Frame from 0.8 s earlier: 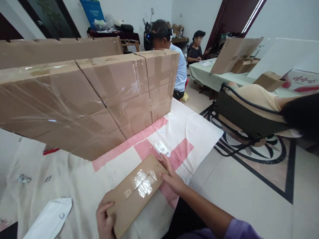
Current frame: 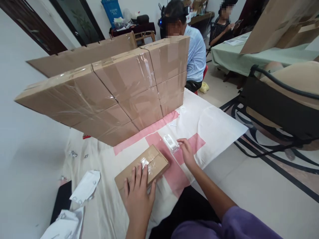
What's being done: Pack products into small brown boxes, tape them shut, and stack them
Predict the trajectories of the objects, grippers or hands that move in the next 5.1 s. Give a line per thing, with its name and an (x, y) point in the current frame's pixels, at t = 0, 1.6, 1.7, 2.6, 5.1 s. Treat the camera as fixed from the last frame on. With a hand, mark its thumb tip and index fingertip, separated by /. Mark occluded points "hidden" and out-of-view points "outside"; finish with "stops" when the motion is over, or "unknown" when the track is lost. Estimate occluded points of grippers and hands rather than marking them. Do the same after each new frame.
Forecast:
right hand: (178, 144)/(174, 143) (171, 139)/(172, 143) (173, 141)/(175, 145) (173, 144)/(175, 146) unknown

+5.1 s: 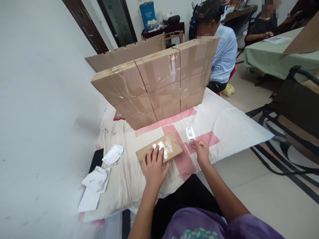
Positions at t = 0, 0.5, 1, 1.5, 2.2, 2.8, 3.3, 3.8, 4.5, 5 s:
strip of clear tape: hidden (192, 142) (192, 143) (190, 145) (189, 147) (188, 146) (189, 147) (191, 148) (176, 163) (172, 165)
left hand: (166, 160)/(163, 148) (166, 158)/(162, 147) (166, 159)/(162, 147) (165, 158)/(161, 146) (159, 177)/(157, 170) (151, 188)/(147, 184) unknown

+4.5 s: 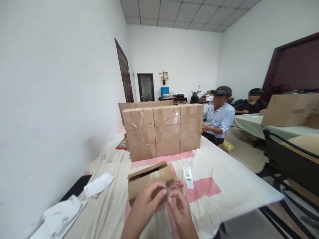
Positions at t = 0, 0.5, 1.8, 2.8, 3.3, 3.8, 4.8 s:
strip of clear tape: (168, 192) (163, 194) (137, 198) (128, 185) (138, 186) (143, 196) (132, 190)
left hand: (164, 191)/(166, 192) (158, 195)/(165, 196) (137, 201)/(134, 208) (135, 184)/(124, 183) (145, 187)/(134, 183) (151, 200)/(140, 192) (137, 197)/(130, 183)
right hand: (168, 198)/(167, 199) (162, 193)/(158, 197) (177, 185)/(177, 184) (172, 176)/(168, 164) stops

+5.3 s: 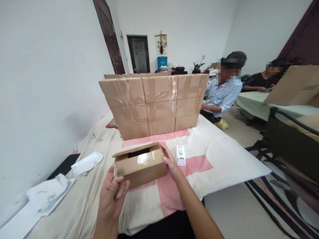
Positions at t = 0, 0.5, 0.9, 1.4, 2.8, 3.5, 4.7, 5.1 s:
strip of clear tape: (115, 171) (109, 172) (117, 169) (125, 173) (122, 153) (113, 145) (118, 142) (122, 145)
left hand: (115, 180)/(114, 166) (107, 180)/(106, 163) (119, 181)/(116, 161) (125, 170)/(124, 171) (126, 157)/(122, 147) (119, 147)/(113, 136) (123, 146)/(122, 137) (125, 148)/(126, 142)
right hand: (163, 157)/(160, 144) (164, 157)/(160, 144) (164, 157)/(160, 144) (164, 157)/(160, 144) (163, 156)/(159, 144) (165, 157)/(157, 151) (163, 158)/(159, 148) (162, 157)/(158, 147)

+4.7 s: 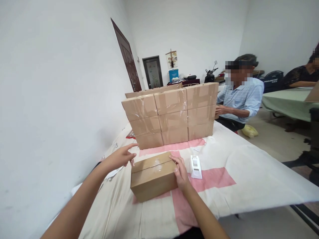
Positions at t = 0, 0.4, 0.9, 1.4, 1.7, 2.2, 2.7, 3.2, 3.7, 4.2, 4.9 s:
small brown cardboard box: (154, 177) (154, 175) (155, 174) (156, 175) (156, 177) (155, 183) (153, 180) (152, 180) stops
strip of clear tape: (135, 151) (138, 154) (133, 164) (138, 164) (143, 160) (147, 172) (147, 167) (146, 165) (144, 167) stops
left hand: (138, 155)/(138, 147) (140, 157)/(141, 151) (137, 164)/(134, 160) (142, 165)/(139, 161) (145, 160)/(144, 158) (149, 173)/(147, 170) (151, 168)/(147, 167) (150, 169)/(145, 163) (148, 171)/(144, 163) (147, 173)/(143, 163) (146, 174)/(145, 163)
right hand: (175, 168)/(171, 157) (174, 167)/(170, 157) (174, 166)/(170, 156) (175, 166)/(170, 156) (175, 166)/(171, 157) (175, 168)/(170, 161) (171, 183)/(172, 170) (171, 182)/(172, 169) (171, 182)/(172, 168) stops

